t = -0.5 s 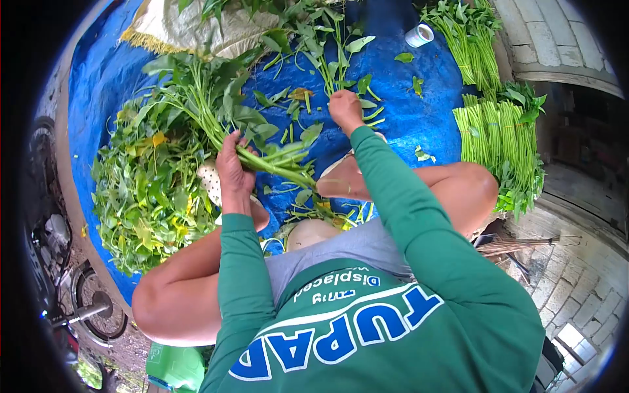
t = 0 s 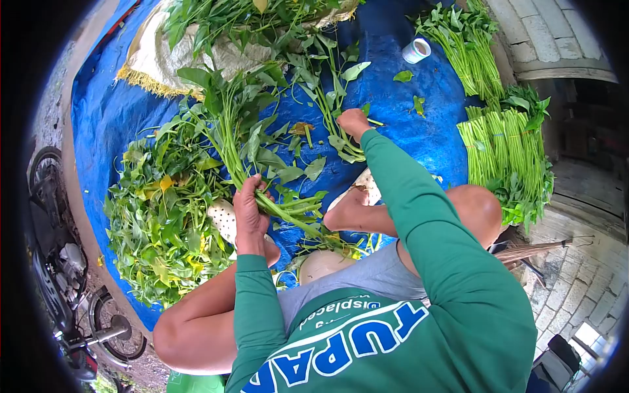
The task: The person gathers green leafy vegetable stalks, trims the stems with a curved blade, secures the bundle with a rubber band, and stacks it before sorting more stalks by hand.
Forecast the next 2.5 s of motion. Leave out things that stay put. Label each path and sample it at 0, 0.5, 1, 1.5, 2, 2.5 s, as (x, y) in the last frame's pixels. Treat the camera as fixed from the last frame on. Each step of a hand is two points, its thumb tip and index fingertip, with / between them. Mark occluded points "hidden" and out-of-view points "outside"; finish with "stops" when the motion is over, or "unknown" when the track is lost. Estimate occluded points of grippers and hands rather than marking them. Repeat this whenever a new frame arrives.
bunch of leafy green stalks: (234, 155) (237, 155) (235, 165) (253, 185) (247, 178) (217, 207)
single leafy green stalk: (336, 83) (348, 73) (306, 69) hidden hidden hidden
left hand: (256, 174)/(256, 181) (262, 178)/(261, 184) (261, 184)/(262, 186) (264, 193)/(277, 194) (269, 195)/(271, 200) (249, 206)/(249, 216)
right hand: (341, 118)/(339, 117) (363, 113)/(364, 110) (336, 140)/(339, 127) (277, 207)/(279, 199) (268, 200)/(272, 197) (221, 121)/(227, 108)

